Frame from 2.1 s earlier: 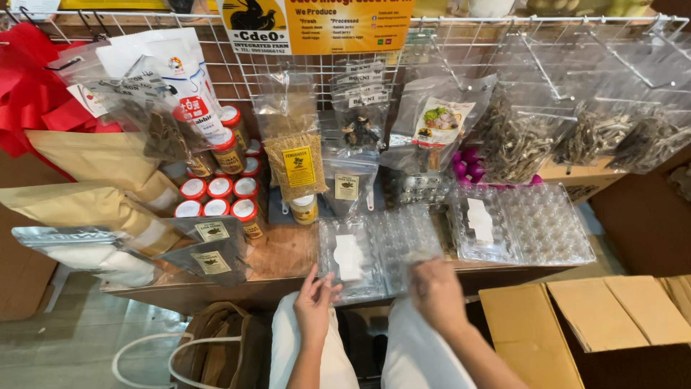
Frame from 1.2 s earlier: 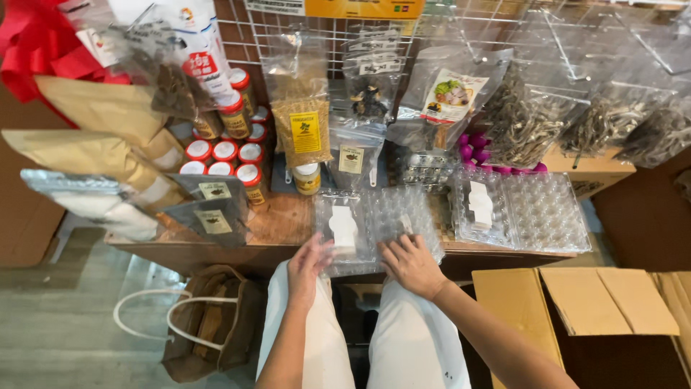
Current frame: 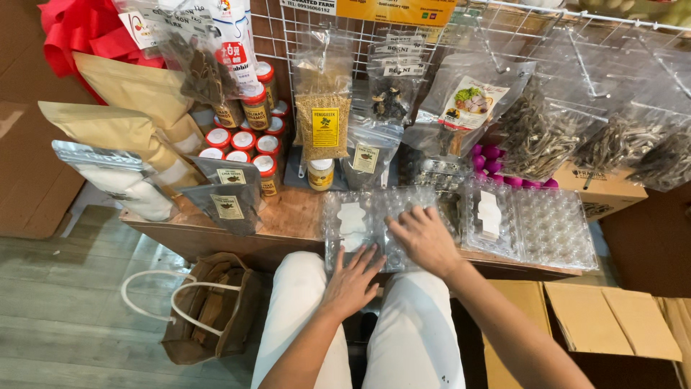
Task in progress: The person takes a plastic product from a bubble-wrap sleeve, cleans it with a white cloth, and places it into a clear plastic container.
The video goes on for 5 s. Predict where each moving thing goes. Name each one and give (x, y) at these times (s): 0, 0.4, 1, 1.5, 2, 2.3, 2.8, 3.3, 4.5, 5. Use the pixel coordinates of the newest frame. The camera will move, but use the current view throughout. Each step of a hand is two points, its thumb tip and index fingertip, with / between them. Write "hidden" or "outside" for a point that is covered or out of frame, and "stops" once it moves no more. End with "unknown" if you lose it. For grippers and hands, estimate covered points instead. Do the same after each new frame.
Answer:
clear plastic egg carton with orange label: (384, 228) (385, 229) (376, 291) (385, 315) (384, 345) (378, 344) (368, 343) (366, 357) (354, 359) (354, 350)
small white cloth: (413, 210) (431, 200) (420, 301) (454, 298) (342, 360) (345, 353) (417, 309) (314, 342) (335, 315) (402, 294)
left hand: (379, 290)/(388, 263) (387, 280)/(378, 244) (313, 318)/(339, 267) (338, 305)/(356, 274) (325, 340)/(347, 308) (321, 338)/(345, 306) (307, 337)/(338, 314) (292, 361)/(345, 319) (346, 375)/(350, 335) (333, 373)/(327, 313)
right hand: (394, 237)/(392, 229) (431, 201)/(421, 196) (430, 278)/(413, 294) (469, 299)/(480, 288) (350, 376)/(339, 365) (369, 372)/(342, 366) (419, 320)/(415, 315) (317, 367)/(316, 351) (354, 313)/(365, 326) (414, 296)/(409, 295)

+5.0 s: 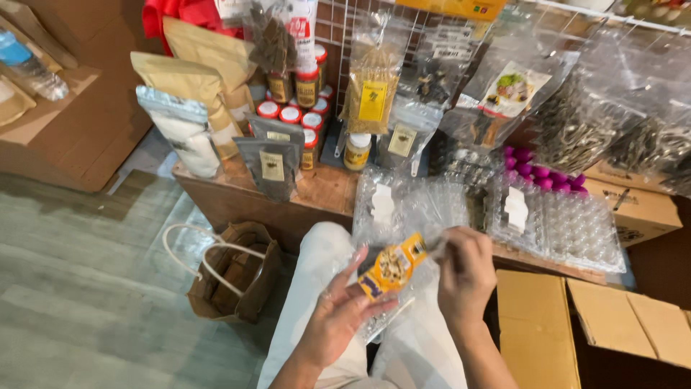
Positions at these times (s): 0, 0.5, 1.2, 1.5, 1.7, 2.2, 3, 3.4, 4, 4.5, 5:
clear plastic egg carton with orange label: (391, 281) (386, 285) (399, 277) (379, 272) (382, 268) (383, 282) (383, 263) (336, 248) (315, 243) (342, 236) (361, 248)
small white cloth: (437, 245) (403, 233) (441, 209) (432, 258) (447, 241) (415, 251) (356, 284) (336, 257) (400, 283) (348, 262) (355, 280)
left hand: (366, 304)/(364, 257) (372, 309)/(385, 300) (364, 303)/(381, 296) (338, 288)/(348, 252) (356, 309)/(395, 301) (343, 280)/(394, 271) (351, 273)/(383, 254) (332, 265)/(348, 235) (308, 268)/(308, 224) (321, 273)/(334, 228) (328, 265)/(355, 236)
right hand: (448, 249)/(444, 245) (421, 240)/(413, 247) (449, 221)/(444, 211) (440, 262)/(437, 261) (444, 243)/(443, 244) (426, 261)/(423, 261) (384, 293)/(378, 298) (344, 292)/(342, 286) (410, 318)/(406, 317) (359, 297)/(347, 280) (369, 307)/(362, 297)

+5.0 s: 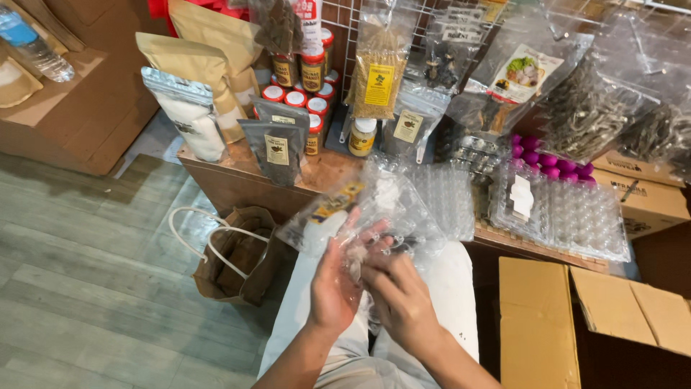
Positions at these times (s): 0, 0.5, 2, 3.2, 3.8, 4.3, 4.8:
clear plastic egg carton with orange label: (365, 229) (366, 231) (348, 215) (368, 225) (368, 223) (374, 225) (365, 216)
small white cloth: (358, 259) (353, 264) (391, 290) (371, 258) (381, 276) (401, 261) (395, 244)
left hand: (332, 245)/(359, 218) (323, 242)/(349, 215) (298, 254)/(319, 208) (333, 249)/(352, 217) (328, 244)/(348, 213) (348, 257)/(370, 220) (342, 249)/(361, 212)
right hand: (371, 286)/(365, 277) (372, 289)/(355, 274) (403, 306)/(398, 299) (384, 284)/(375, 271) (390, 301)/(384, 288) (410, 273)/(403, 268) (404, 263)/(401, 252)

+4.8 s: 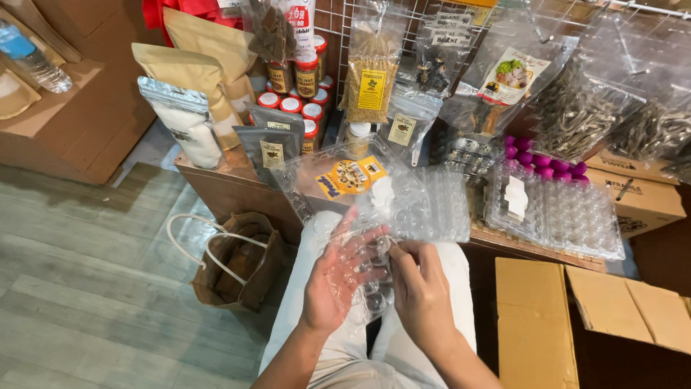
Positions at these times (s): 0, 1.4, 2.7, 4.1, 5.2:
clear plastic egg carton with orange label: (358, 218) (350, 227) (347, 226) (351, 222) (378, 231)
small white cloth: (389, 246) (414, 298) (414, 274) (355, 305) (451, 209)
left hand: (335, 251)/(355, 215) (312, 245)/(334, 213) (307, 248)/(331, 216) (321, 251)/(336, 219) (331, 267)/(368, 231)
right hand: (397, 264)/(394, 254) (413, 301)/(408, 296) (421, 296)/(420, 298) (367, 324)/(361, 312) (444, 221)/(447, 213)

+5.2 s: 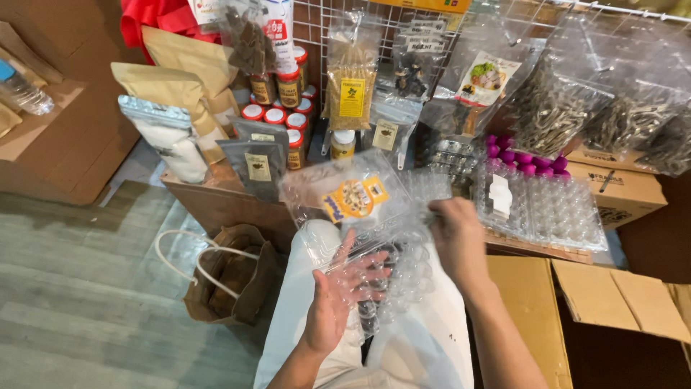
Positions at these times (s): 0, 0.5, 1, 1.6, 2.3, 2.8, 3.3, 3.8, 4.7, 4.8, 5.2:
clear plastic egg carton with orange label: (362, 238) (363, 235) (386, 241) (337, 239) (369, 247) (387, 252) (390, 265) (388, 262) (346, 236) (353, 242) (410, 238)
small white cloth: (434, 212) (370, 240) (441, 257) (348, 289) (418, 205) (412, 196) (407, 192) (384, 256) (438, 283) (420, 294) (474, 292)
left hand: (315, 277)/(353, 238) (324, 276)/(351, 240) (323, 264)/(355, 233) (324, 265)/(331, 240) (349, 275)/(366, 245) (359, 283)/(368, 252) (378, 312)/(378, 265) (368, 285)/(370, 253) (329, 270)/(326, 241) (347, 269)/(340, 239) (348, 263)/(348, 242)
right hand: (428, 224)/(431, 215) (381, 255)/(368, 253) (444, 249)/(441, 265) (371, 315)/(348, 299) (426, 219)/(424, 217) (418, 218)/(417, 211) (420, 218)/(409, 212) (386, 281)/(376, 278) (449, 283)/(444, 283) (411, 298)/(412, 285) (480, 288)/(476, 285)

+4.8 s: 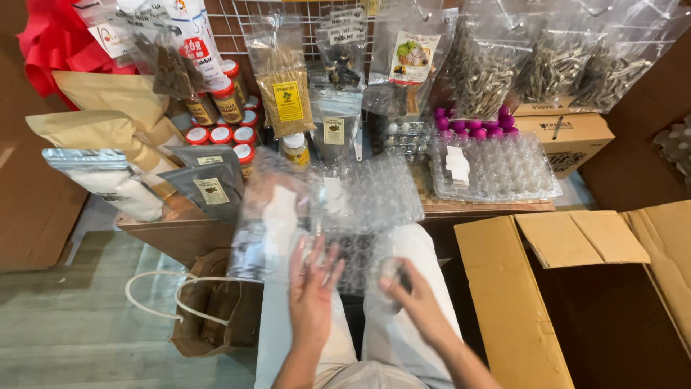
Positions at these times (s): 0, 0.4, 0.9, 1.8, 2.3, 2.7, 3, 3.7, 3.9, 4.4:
clear plastic egg carton with orange label: (318, 243) (375, 226) (495, 187) (494, 166) (496, 167) (498, 166) (492, 167) stops
small white cloth: (393, 279) (446, 264) (590, 219) (571, 185) (571, 195) (573, 197) (582, 189) (354, 197) (321, 214) (317, 186)
left hand: (316, 272)/(304, 244) (317, 265)/(315, 244) (440, 222)/(431, 207) (459, 181)/(439, 157) (458, 179)/(445, 149) (464, 189)/(449, 156) (455, 205)/(440, 174) (316, 201)/(313, 191) (306, 202)/(303, 192) (309, 197)/(305, 190)
right hand: (384, 285)/(385, 271) (450, 259)/(446, 256) (572, 213)/(581, 226) (555, 180)/(572, 187) (551, 187)/(559, 192) (554, 194)/(557, 193) (599, 194)/(588, 173) (361, 199)/(353, 193) (321, 223)/(316, 217) (316, 194)/(311, 192)

